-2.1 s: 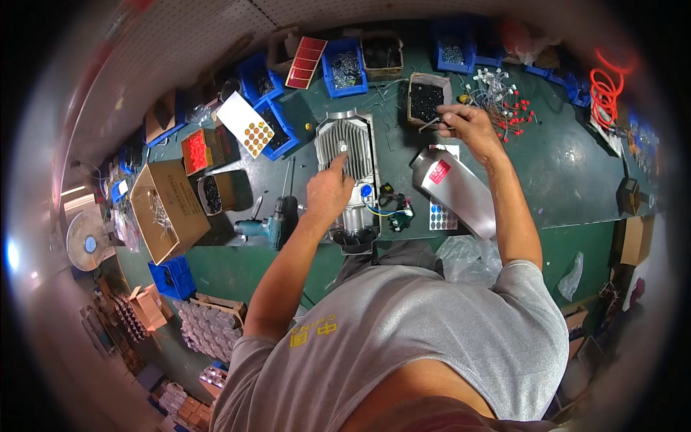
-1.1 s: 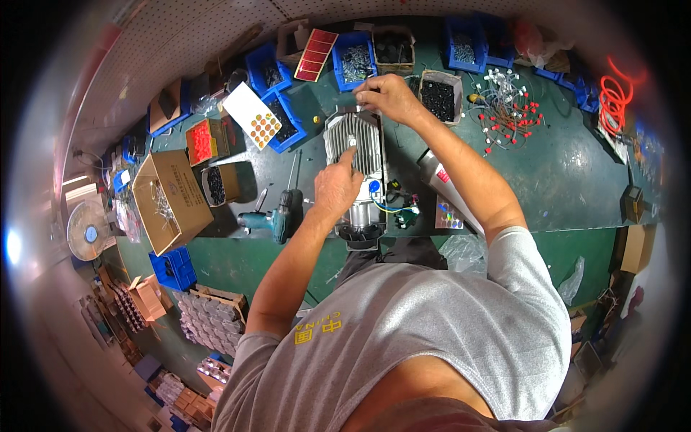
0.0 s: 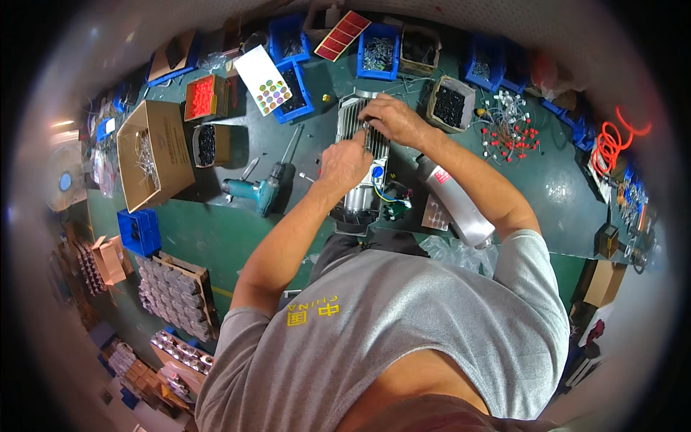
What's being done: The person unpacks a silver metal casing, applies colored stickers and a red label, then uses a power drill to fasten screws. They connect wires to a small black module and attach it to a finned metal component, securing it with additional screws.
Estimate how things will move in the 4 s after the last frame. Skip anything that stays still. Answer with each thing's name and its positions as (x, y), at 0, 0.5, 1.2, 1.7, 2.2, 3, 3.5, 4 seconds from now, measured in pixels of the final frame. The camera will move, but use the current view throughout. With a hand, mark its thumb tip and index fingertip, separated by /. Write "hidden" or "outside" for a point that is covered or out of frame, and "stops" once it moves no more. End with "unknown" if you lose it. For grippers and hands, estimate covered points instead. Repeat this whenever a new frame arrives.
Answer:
left hand: (363, 153)/(361, 136) (367, 153)/(361, 135) (369, 154)/(361, 148) (365, 160)/(359, 155) (365, 160)/(359, 156) (365, 162)/(359, 158) (359, 171)/(354, 164) (367, 179)/(360, 175)
right hand: (374, 123)/(364, 117) (373, 123)/(365, 116) (375, 124)/(366, 115) (374, 125)/(365, 117) (373, 125)/(366, 117) (377, 150)/(361, 137) (371, 160)/(364, 143) (373, 162)/(365, 149)

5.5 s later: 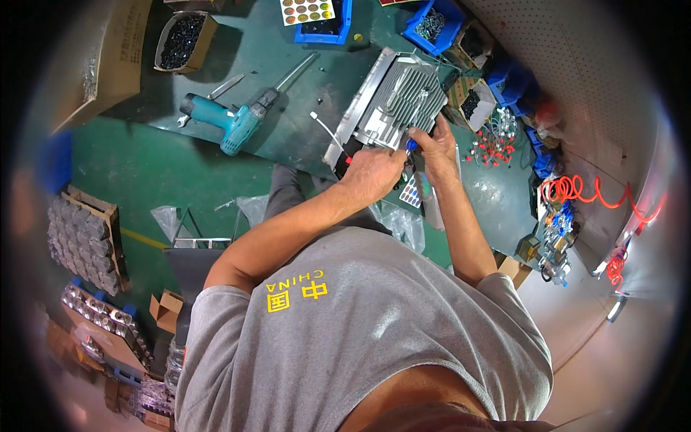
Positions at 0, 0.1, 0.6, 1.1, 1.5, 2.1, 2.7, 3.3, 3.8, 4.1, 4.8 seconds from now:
finned metal component: (393, 114) (393, 115) (393, 115) (390, 114) (380, 112) (370, 109) (374, 108) (377, 111) (383, 113) stops
left hand: (400, 169)/(394, 164) (402, 169)/(395, 164) (402, 169)/(397, 165) (398, 166)/(397, 155) (386, 125)/(405, 116) (368, 114)/(394, 108) (369, 116)/(393, 109) (402, 117)/(398, 108) (422, 97)/(416, 90) (428, 84)/(427, 80) (416, 189)/(422, 173)
right hand: (412, 131)/(425, 108) (413, 132)/(425, 108) (417, 132)/(426, 109) (409, 126)/(425, 105) (397, 117)/(415, 101) (404, 131)/(408, 115) (382, 131)/(425, 110) (401, 130)/(418, 108) (407, 131)/(422, 111) (418, 149)/(425, 134) (457, 172)/(449, 172)

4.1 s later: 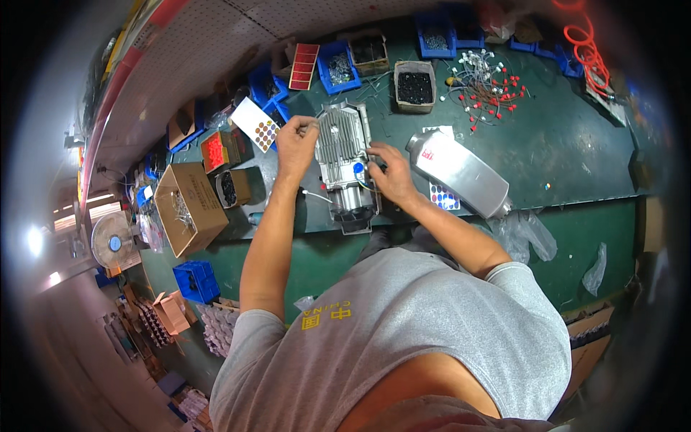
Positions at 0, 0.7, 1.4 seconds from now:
thin metal tool: hidden (435, 165) (512, 138)
left hand: (318, 128)/(319, 125) (400, 196)/(399, 179) (397, 149)/(389, 146)
right hand: (372, 165)/(370, 151) (443, 152)/(439, 158) (505, 148)/(509, 155)

